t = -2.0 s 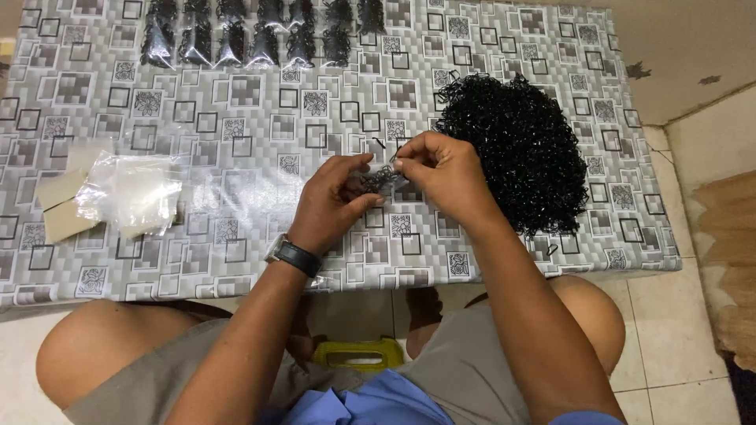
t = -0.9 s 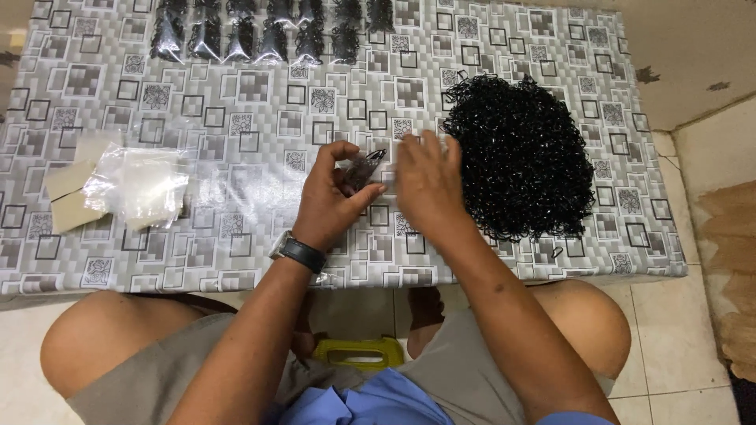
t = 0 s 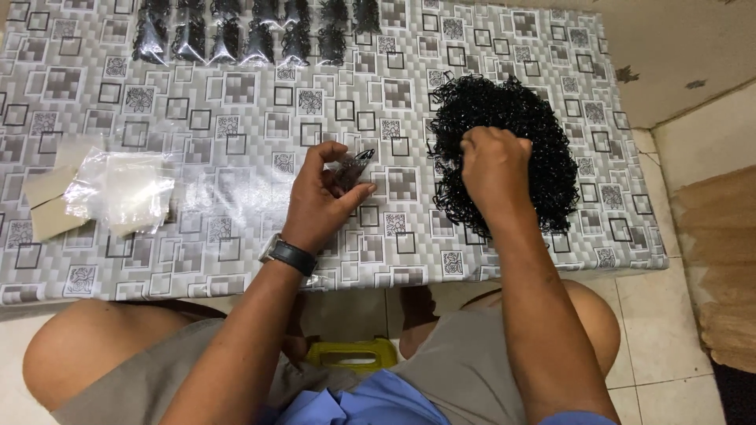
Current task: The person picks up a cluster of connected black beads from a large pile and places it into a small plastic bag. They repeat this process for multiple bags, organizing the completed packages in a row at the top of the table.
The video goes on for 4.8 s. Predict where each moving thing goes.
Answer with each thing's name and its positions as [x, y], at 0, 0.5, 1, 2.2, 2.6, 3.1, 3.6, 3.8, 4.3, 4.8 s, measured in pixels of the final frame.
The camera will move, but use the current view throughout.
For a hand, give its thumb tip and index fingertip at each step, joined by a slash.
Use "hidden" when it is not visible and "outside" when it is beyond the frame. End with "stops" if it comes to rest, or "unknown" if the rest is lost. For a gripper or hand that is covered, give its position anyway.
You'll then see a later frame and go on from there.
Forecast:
right hand: [464, 146]/[464, 146] [440, 142]/[431, 137] [487, 122]/[488, 115] [467, 141]/[472, 121] [448, 138]/[449, 137] [504, 129]/[496, 118] [496, 115]/[494, 114] [496, 120]/[493, 112] [460, 135]/[464, 121] [483, 166]/[493, 149]

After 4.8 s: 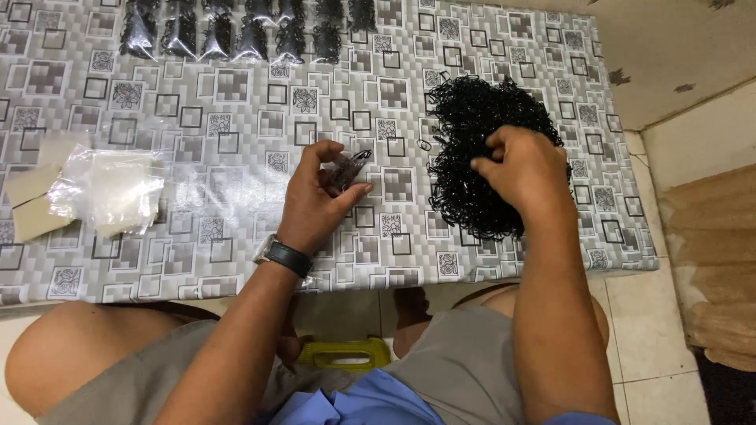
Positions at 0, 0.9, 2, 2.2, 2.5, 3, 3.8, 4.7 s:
small clear plastic bag of black bands: [345, 171] [347, 176] [341, 170] [348, 176] [349, 174] [347, 173] [370, 59] [357, 41]
left hand: [367, 187]/[338, 147] [369, 191]/[343, 141] [355, 182]/[349, 163] [362, 189]/[359, 168] [360, 185]/[357, 163] [359, 184]/[356, 164] [353, 171]/[338, 135] [351, 172]/[343, 142]
right hand: [479, 168]/[489, 150] [379, 157]/[368, 152] [386, 162]/[376, 137] [377, 165]/[361, 152] [377, 174]/[362, 157] [370, 170]/[362, 154] [383, 71]/[385, 65] [373, 60]/[385, 56]

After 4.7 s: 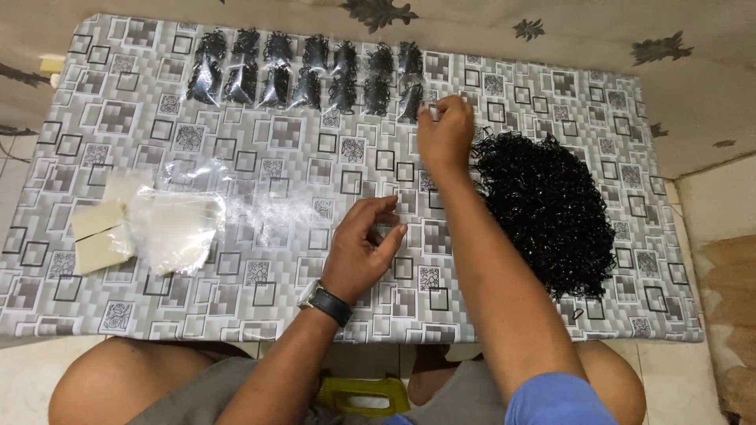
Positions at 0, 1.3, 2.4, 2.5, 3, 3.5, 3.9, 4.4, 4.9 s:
left hand: [403, 228]/[397, 198] [403, 229]/[402, 202] [403, 232]/[400, 205] [403, 230]/[400, 203] [222, 239]/[203, 207] [196, 239]/[189, 232] [176, 233]/[178, 228] stops
right hand: [424, 114]/[436, 111] [527, 209]/[523, 202] [535, 205]/[534, 190] [547, 204]/[539, 190] [506, 214]/[515, 185] [566, 215]/[554, 187] [546, 250]/[571, 226] [588, 235]/[594, 226] [581, 286]/[573, 282]

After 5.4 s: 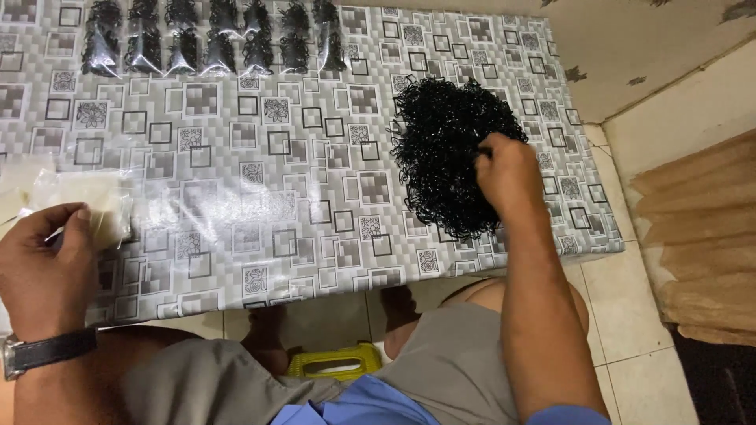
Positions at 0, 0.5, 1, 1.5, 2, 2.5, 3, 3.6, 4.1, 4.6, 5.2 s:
small clear plastic bag: hidden hidden hidden hidden [48, 203] [297, 189] [350, 190] [343, 190] [343, 191] [338, 201] [350, 187]
left hand: [82, 213]/[85, 213] [66, 217]/[75, 214] [6, 221]/[28, 227] [26, 218]/[34, 218] [50, 203]/[27, 199] [291, 183]/[289, 176] [343, 190]/[340, 179] [329, 191]/[322, 161] [336, 195]/[323, 158] [316, 180]/[332, 160] [358, 201]/[355, 164]
right hand: [482, 161]/[478, 147] [481, 146]/[476, 136] [469, 143]/[466, 130] [468, 154]/[479, 145] [493, 158]/[485, 141] [398, 173]/[395, 160] [362, 191]/[364, 185] [364, 190]/[362, 187] [360, 190]/[358, 185] [352, 200]/[329, 199] [366, 193]/[349, 177]

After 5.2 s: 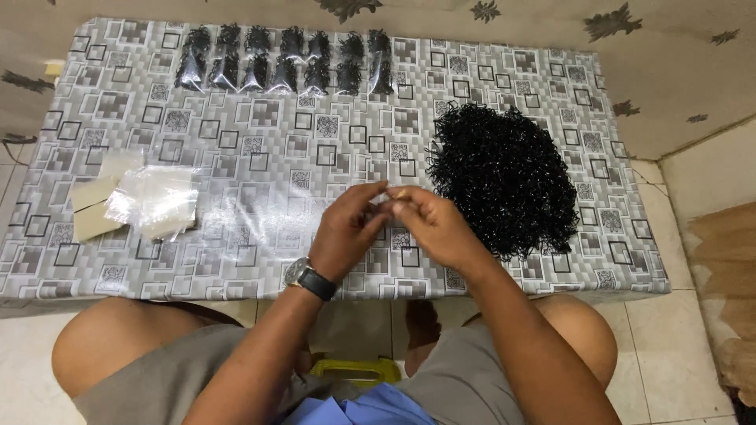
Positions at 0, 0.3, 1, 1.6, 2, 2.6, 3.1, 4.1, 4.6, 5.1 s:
small clear plastic bag: [383, 204] [367, 199] [384, 202] [383, 200] [383, 199] [387, 201] [386, 202] [382, 199] [369, 193] [379, 201]
left hand: [389, 217]/[389, 183] [381, 203]/[368, 168] [392, 215]/[382, 178] [390, 213]/[379, 176] [391, 213]/[379, 176] [391, 214]/[381, 177] [393, 218]/[383, 179] [389, 215]/[377, 171] [382, 210]/[364, 168] [390, 218]/[377, 175]
right hand: [396, 210]/[383, 194] [461, 195]/[472, 173] [404, 192]/[407, 185] [457, 184]/[449, 170] [477, 178]/[474, 167] [412, 188]/[412, 174] [416, 189]/[403, 185] [410, 210]/[411, 178] [431, 198]/[441, 177] [443, 176]/[446, 164]

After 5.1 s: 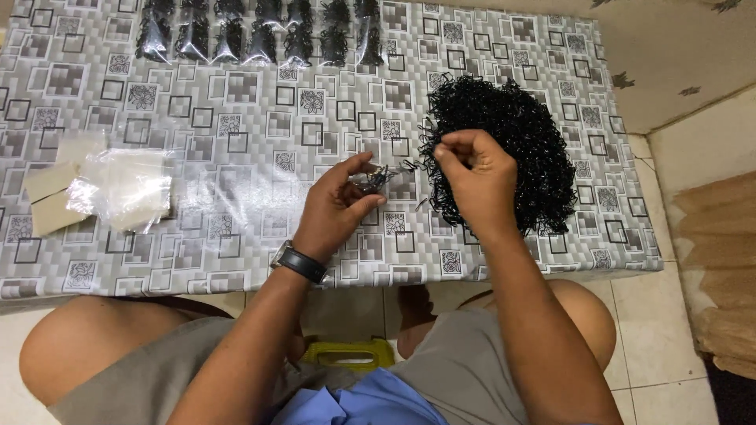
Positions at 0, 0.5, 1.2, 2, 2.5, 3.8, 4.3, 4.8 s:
small clear plastic bag: [371, 181] [369, 179] [374, 182] [372, 179] [353, 169] [360, 179] [374, 187] [379, 190]
left hand: [382, 200]/[368, 153] [380, 198]/[365, 151] [383, 202]/[370, 155] [380, 201]/[367, 153] [361, 179]/[355, 163] [372, 194]/[363, 170] [380, 202]/[380, 177] [382, 203]/[385, 178]
right hand: [439, 153]/[443, 140] [440, 143]/[437, 133] [436, 154]/[436, 146] [394, 178]/[390, 170] [406, 164]/[393, 142] [436, 177]/[432, 167] [433, 168]/[429, 160] [406, 161]/[402, 154]

